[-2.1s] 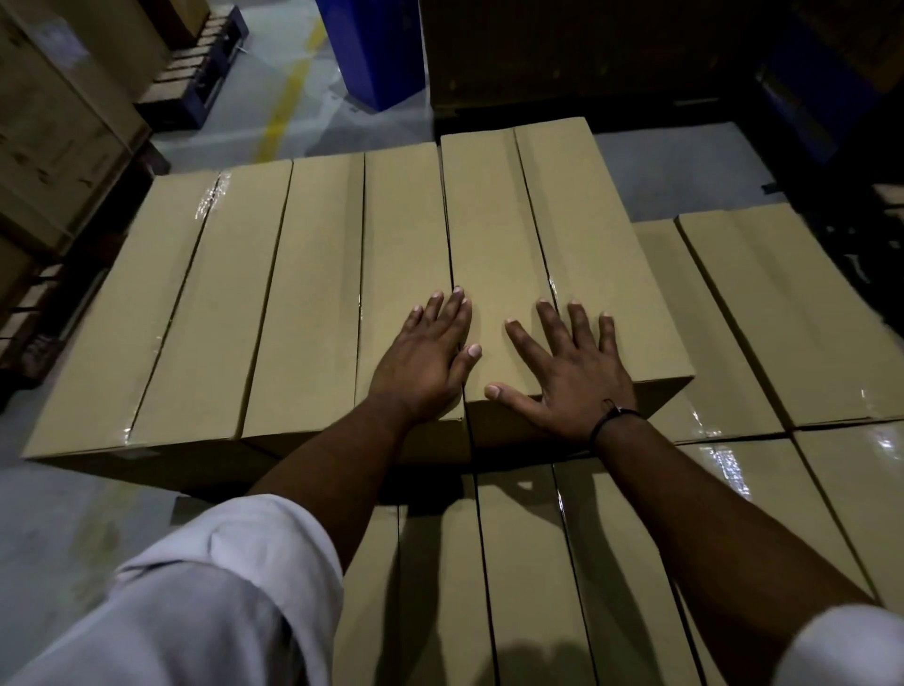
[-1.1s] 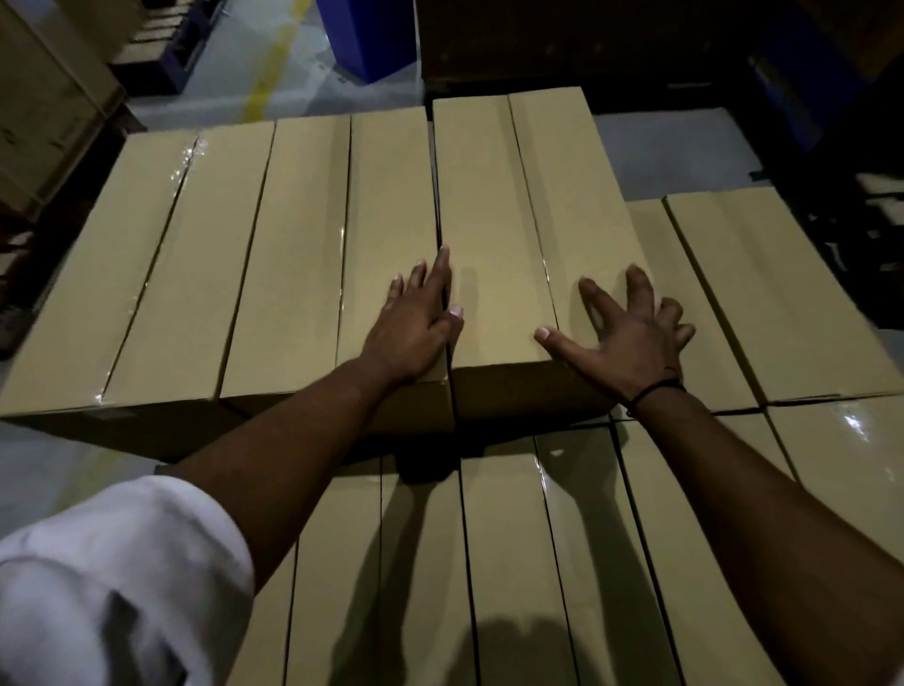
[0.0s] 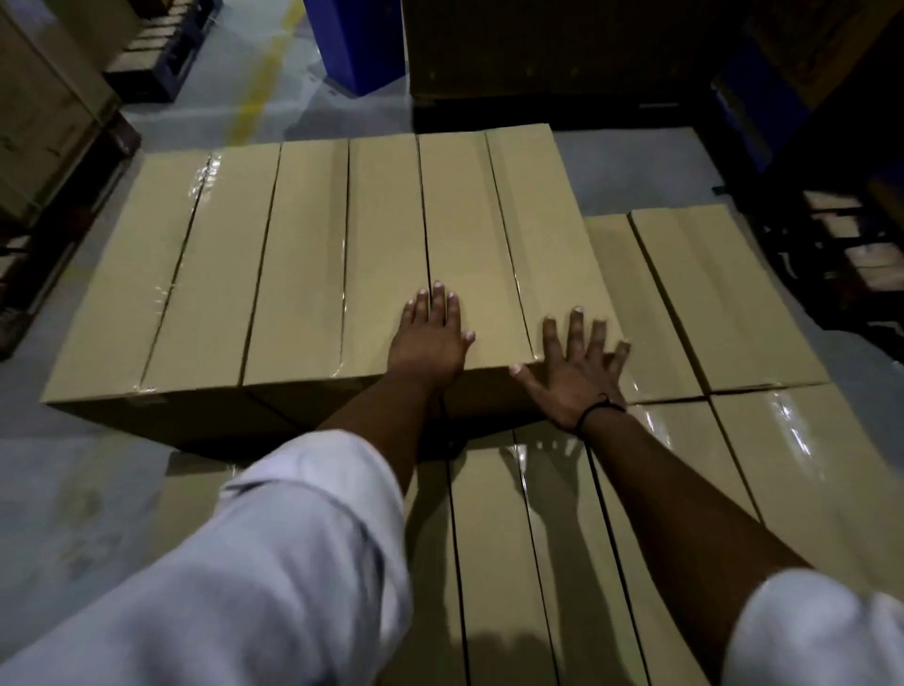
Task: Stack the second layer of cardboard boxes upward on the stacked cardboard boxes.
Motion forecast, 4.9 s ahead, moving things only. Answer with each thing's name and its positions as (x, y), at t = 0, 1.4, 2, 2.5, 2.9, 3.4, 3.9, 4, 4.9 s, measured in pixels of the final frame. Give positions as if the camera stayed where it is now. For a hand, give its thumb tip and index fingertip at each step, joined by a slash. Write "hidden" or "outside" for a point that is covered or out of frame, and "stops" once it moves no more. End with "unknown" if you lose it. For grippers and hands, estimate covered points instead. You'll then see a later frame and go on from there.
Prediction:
taped brown cardboard box: (511, 255) (451, 264) stops

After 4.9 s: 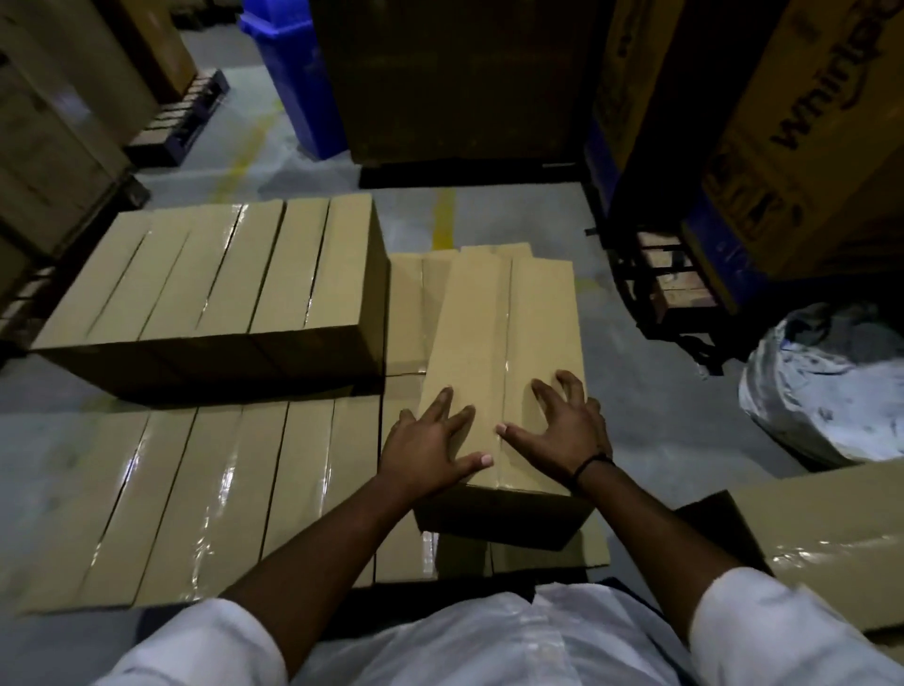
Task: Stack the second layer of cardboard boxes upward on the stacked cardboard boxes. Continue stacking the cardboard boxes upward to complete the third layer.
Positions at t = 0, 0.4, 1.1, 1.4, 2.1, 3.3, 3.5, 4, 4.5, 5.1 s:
taped brown cardboard box: (506, 379) (458, 384) (459, 397) (429, 336) (428, 321) (424, 267) (423, 266) (424, 265) (424, 267) (425, 283)
left hand: (491, 457)/(470, 401) (439, 480)/(417, 424) (438, 493)/(417, 437) (407, 404)/(391, 368) (388, 318)/(379, 295) (390, 310)/(380, 284) stops
right hand: (497, 424)/(534, 382) (441, 444)/(477, 392) (443, 455)/(477, 404) (413, 375)/(442, 335) (402, 392)/(429, 350) (400, 324)/(423, 291) (400, 323)/(423, 290) (401, 323)/(425, 288) (401, 323)/(427, 288) (407, 342)/(429, 308)

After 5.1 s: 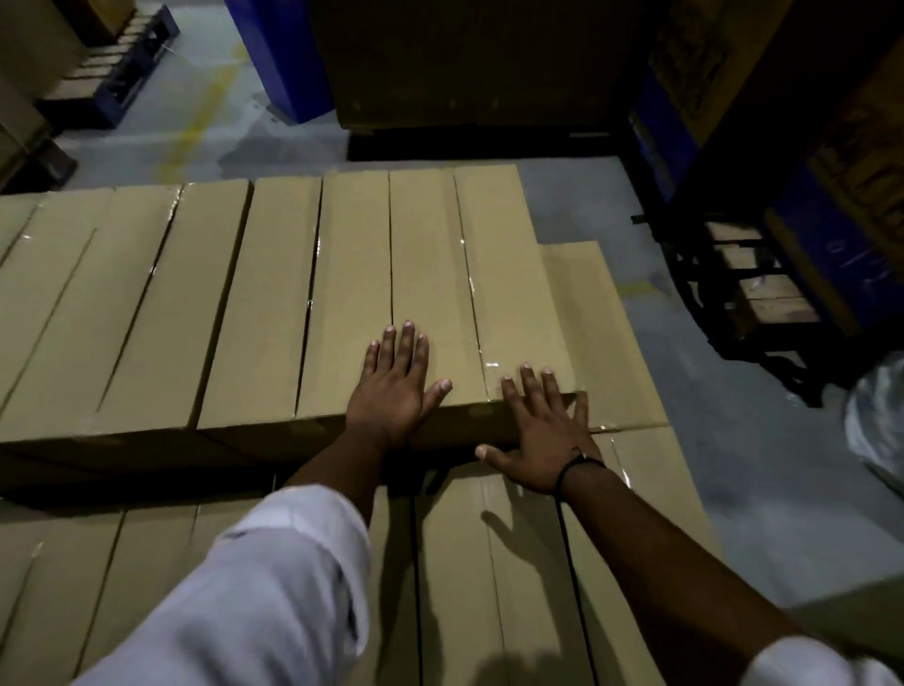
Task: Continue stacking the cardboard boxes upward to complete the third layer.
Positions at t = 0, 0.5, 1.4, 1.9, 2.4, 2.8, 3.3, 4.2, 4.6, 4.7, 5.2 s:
taped brown cardboard box: (855, 622) (855, 622) (855, 622) (855, 622) (855, 622) outside outside (762, 470) (743, 477) (735, 469) (653, 356)
left hand: (447, 380)/(418, 332) outside/(648, 589) outside outside outside outside outside (817, 596)/(775, 514) (717, 541)/(677, 474) (686, 492)/(642, 433) (618, 362)/(576, 321)
right hand: (481, 444)/(510, 374) outside/(891, 647) outside outside outside outside outside (860, 572)/(853, 476) outside/(840, 577) outside/(835, 580) (713, 513)/(708, 420)

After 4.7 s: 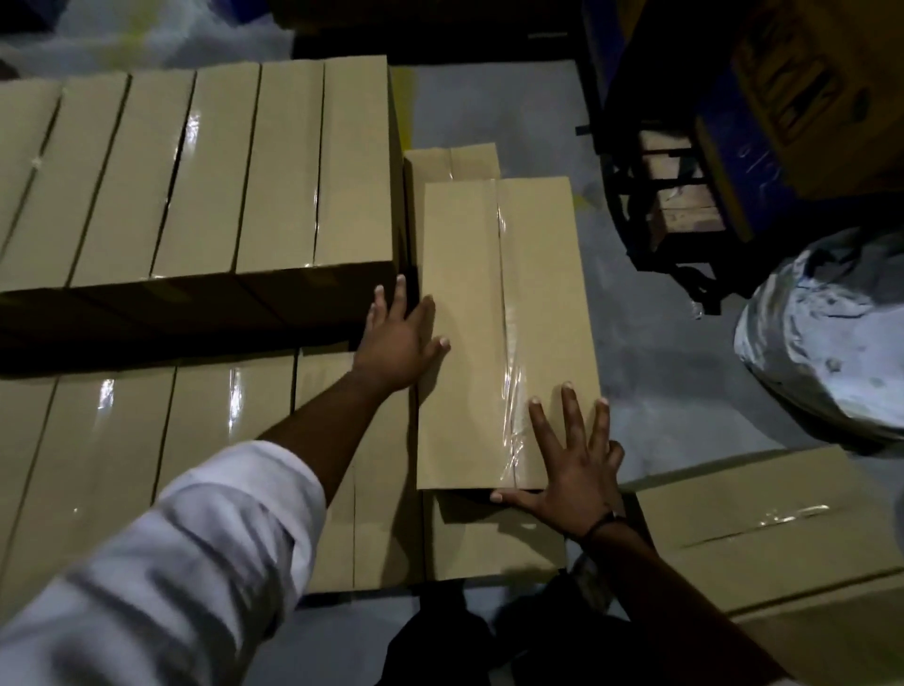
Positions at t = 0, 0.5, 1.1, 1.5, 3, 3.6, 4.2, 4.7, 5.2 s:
taped brown cardboard box: (506, 328) (472, 242) (467, 182) (462, 170) (465, 189) stops
left hand: (446, 339)/(427, 297) (421, 241)/(399, 207) (424, 245)/(399, 203) (413, 232)/(400, 205) (437, 322)/(418, 288) (477, 453)/(463, 412) outside/(723, 551) outside outside
right hand: (494, 495)/(539, 400) (469, 357)/(491, 290) (458, 280)/(480, 216) (454, 264)/(475, 201) (487, 351)/(518, 308) (499, 442)/(535, 389) (812, 665)/outside outside outside

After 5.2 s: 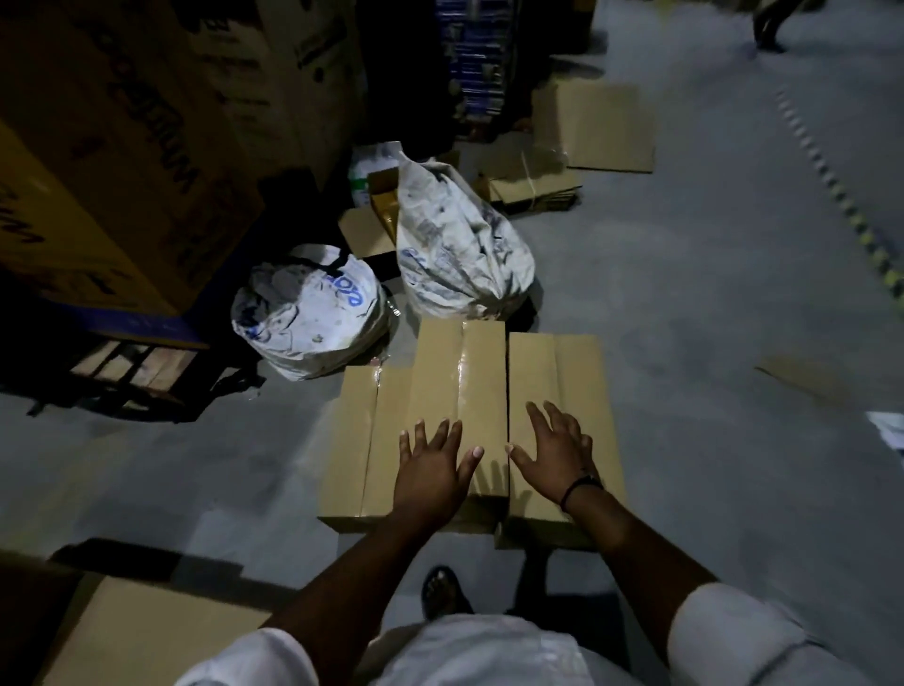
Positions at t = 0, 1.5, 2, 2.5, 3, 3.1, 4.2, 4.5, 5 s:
taped brown cardboard box: (562, 417) (564, 415) (581, 422) (644, 401) (405, 569) (361, 605) outside outside outside
left hand: (477, 447)/(457, 419) (559, 421)/(538, 409) (587, 427)/(558, 395) (652, 408)/(610, 374) (427, 627)/(345, 593) outside/(279, 662) outside outside outside
right hand: (510, 441)/(532, 401) (579, 428)/(592, 405) (589, 433)/(606, 407) (652, 406)/(665, 372) (423, 616)/(417, 508) (366, 675)/(357, 554) (90, 684)/(83, 636) outside/(132, 679) outside

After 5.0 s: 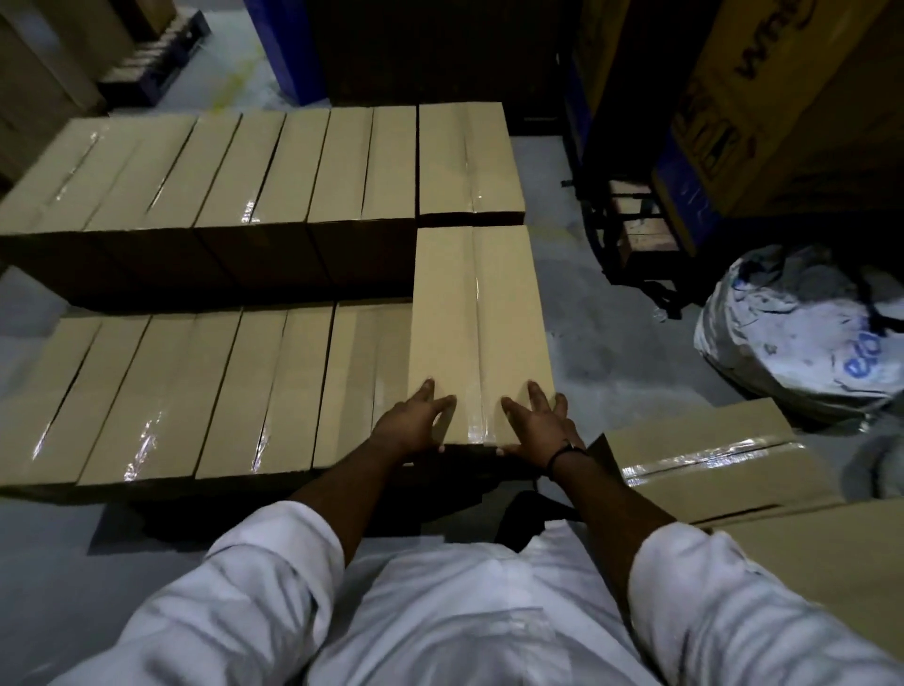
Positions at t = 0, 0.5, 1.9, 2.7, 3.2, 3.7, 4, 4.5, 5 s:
taped brown cardboard box: (477, 337) (478, 323) (418, 315) stops
taped brown cardboard box: (826, 566) (826, 566) (826, 566) (826, 566) (826, 566) (812, 589) (826, 597) outside (799, 476)
left hand: (438, 451)/(449, 393) (439, 430)/(449, 377) (476, 423)/(470, 376) outside outside (841, 566)/(874, 543) (879, 596)/outside outside outside
right hand: (502, 450)/(504, 400) (502, 430)/(502, 386) (525, 434)/(555, 386) outside outside (888, 616)/outside outside outside outside

